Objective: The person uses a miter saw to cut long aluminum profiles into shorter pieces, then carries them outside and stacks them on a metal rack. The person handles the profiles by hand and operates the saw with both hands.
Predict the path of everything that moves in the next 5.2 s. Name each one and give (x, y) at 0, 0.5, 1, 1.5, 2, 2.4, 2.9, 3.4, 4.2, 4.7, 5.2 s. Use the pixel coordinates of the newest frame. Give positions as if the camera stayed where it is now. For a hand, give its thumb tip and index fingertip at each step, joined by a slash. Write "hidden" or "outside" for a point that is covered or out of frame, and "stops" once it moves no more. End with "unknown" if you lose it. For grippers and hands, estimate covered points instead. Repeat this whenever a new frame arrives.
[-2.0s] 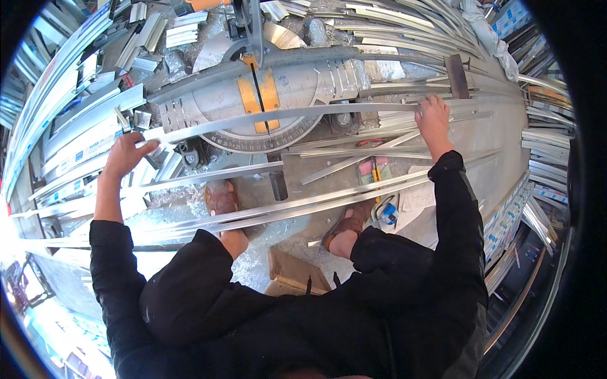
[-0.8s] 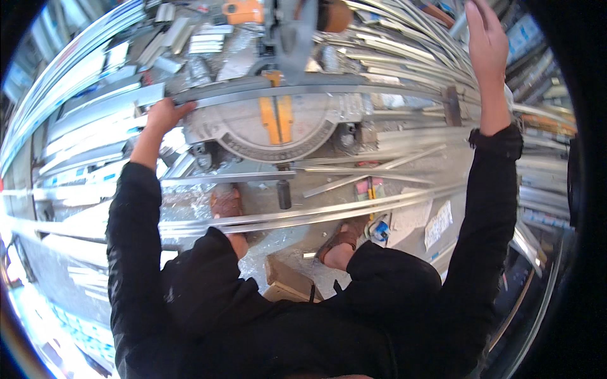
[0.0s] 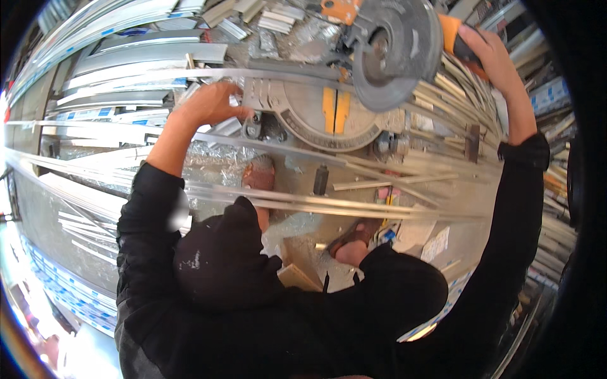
miter saw head with orange handle: (398, 45) (398, 62) (395, 67) (381, 88) (377, 91) (374, 93) (370, 95) (387, 73) (384, 49) stops
thin aluminum profile: (285, 77) (285, 77) (315, 81) (308, 80) (306, 80) (306, 79) (306, 80) (296, 77) (295, 101) (323, 135) (343, 115)
short cut aluminum profile: hidden hidden hidden hidden hidden hidden hidden (437, 118) (398, 169) (426, 164) (426, 164)
left hand: (248, 112)/(236, 94) (230, 119)/(220, 116) (258, 76)/(238, 72) (259, 74)/(240, 71) (258, 73)/(239, 72) (259, 73)/(239, 71) (257, 74)/(239, 72) (255, 75)/(236, 71) (246, 101)/(231, 96) (295, 133)/(285, 123) (272, 111)/(266, 102)
right hand: (461, 32)/(462, 38) (457, 26)/(467, 54) (449, 55)/(456, 68) (415, 130)/(427, 120) (398, 149)/(415, 143) (393, 153)/(413, 149) (387, 158)/(406, 153) (457, 109)/(455, 94) (413, 175)/(409, 167) (373, 161)/(375, 147) (401, 135)/(403, 132)

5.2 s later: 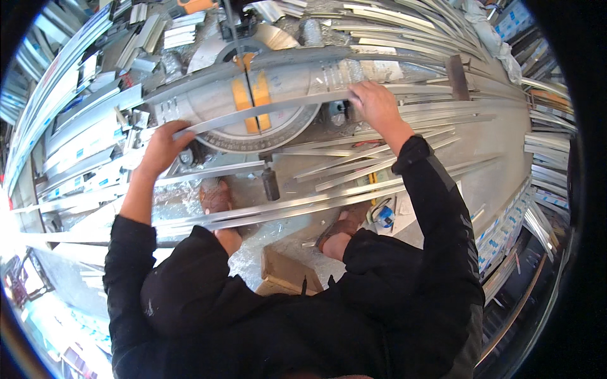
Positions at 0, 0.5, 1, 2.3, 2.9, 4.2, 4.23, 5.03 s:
miter saw head with orange handle: (232, 13) (232, 13) (232, 13) (232, 13) (232, 13) (253, 54) (254, 56) (268, 70)
thin aluminum profile: (261, 108) (269, 90) (276, 162) (368, 167) stops
thin aluminum profile: (185, 175) (185, 175) (185, 175) (267, 145) (255, 78) (221, 82) stops
left hand: (191, 134)/(186, 126) (166, 131)/(161, 128) (205, 184)/(206, 171) (174, 167)/(169, 158) (143, 116)/(131, 119) (177, 97)/(161, 103) stops
right hand: (355, 99)/(357, 94) (392, 75)/(393, 65) (349, 154)/(346, 145) (383, 133)/(384, 128) (390, 72)/(394, 59) (299, 89)/(327, 44) (301, 95)/(325, 48) (303, 141)/(333, 121)

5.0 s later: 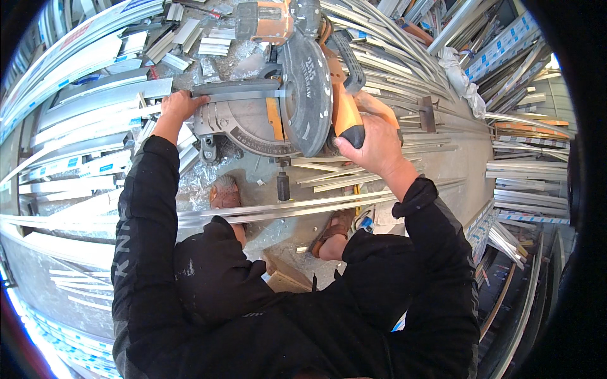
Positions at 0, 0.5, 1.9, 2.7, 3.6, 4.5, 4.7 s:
miter saw head with orange handle: (313, 91) (311, 93) (317, 28) stops
thin aluminum profile: (245, 95) hidden (342, 97) (354, 170) (352, 171) (383, 176) hidden
thick bundle of cut aluminum profiles: hidden hidden hidden (361, 179) (384, 193) (389, 186) (392, 185)
right hand: (337, 142)/(355, 132) (335, 145)/(353, 134) (384, 85)/(382, 81) (382, 171)/(377, 164) (381, 182)/(375, 183) (379, 184)/(372, 181) (391, 183)/(380, 178)

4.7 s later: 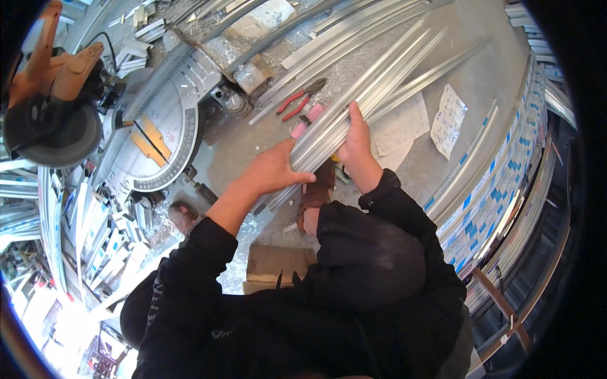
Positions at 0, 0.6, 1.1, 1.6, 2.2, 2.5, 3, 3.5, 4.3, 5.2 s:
long aluminum profiles: (277, 201) (277, 201) (187, 234) (159, 226) (136, 268) (136, 330) hidden hidden hidden hidden
thick bundle of cut aluminum profiles: (356, 106) (408, 109) (379, 63) (489, 65) outside outside (95, 331) (102, 315) (105, 339) (102, 332)
slim bundle of cut aluminum profiles: hidden hidden (172, 332) (172, 332) (172, 332) (172, 332) (172, 332) (172, 332) (178, 309) (173, 309)
left hand: (306, 169)/(295, 143) (297, 158)/(288, 132) (201, 209)/(214, 204) (162, 214)/(173, 205) (122, 252)/(126, 244) (118, 357)/(115, 353) outside outside (208, 295)/(207, 298) (173, 292)/(184, 307)
right hand: (354, 103)/(335, 104) (433, 102)/(412, 74) (373, 54)/(356, 49) unknown

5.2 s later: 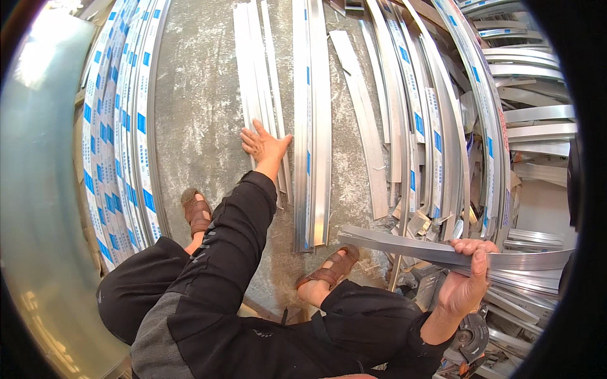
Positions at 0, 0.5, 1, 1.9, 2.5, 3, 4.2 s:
thick bundle of cut aluminum profiles: (474, 259) (475, 215) (487, 197) (500, 26) outside hidden hidden
slim bundle of cut aluminum profiles: (258, 99) (248, 99) (145, 85) (101, 96) outside outside outside
left hand: (287, 138)/(250, 122) (257, 141)/(237, 133) (114, 140)/(110, 130) (64, 139)/(68, 141) outside/(85, 2) outside unknown
right hand: (480, 253)/(479, 246) (477, 206)/(476, 200) (460, 171)/(457, 167) (544, 72)/(548, 106) outside unknown

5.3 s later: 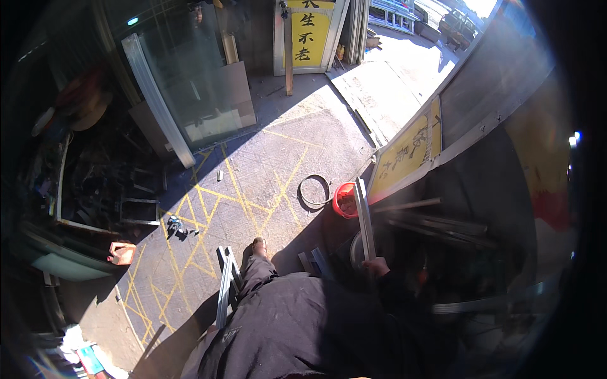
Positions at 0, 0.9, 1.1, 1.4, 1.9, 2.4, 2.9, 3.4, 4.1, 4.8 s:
thick bundle of cut aluminum profiles: (365, 232) (386, 127) (387, 129) (398, 114) (434, 96) (446, 90) (470, 97) (481, 110) (504, 133) (514, 153)
slim bundle of cut aluminum profiles: (226, 289) (280, 119) (295, 102) (331, 69) (371, 60) (408, 55) (436, 66) (459, 80) (476, 102) (511, 128)
left hand: (230, 325)/(222, 324) (261, 132)/(255, 132) (277, 107)/(271, 107) (319, 71)/(313, 71) (363, 60)/(358, 59) (402, 54)/(400, 53) (430, 63)/(428, 62) (452, 75)/(451, 74) (473, 97)/(471, 95) (506, 121)/(506, 120)
right hand: (361, 263)/(362, 266) (378, 141)/(378, 145) (379, 139)/(381, 145) (388, 115)/(388, 120) (428, 96)/(428, 98) (440, 88)/(439, 88) (465, 93)/(464, 95) (475, 105)/(474, 105) (501, 129)/(500, 129) (512, 147)/(511, 148)

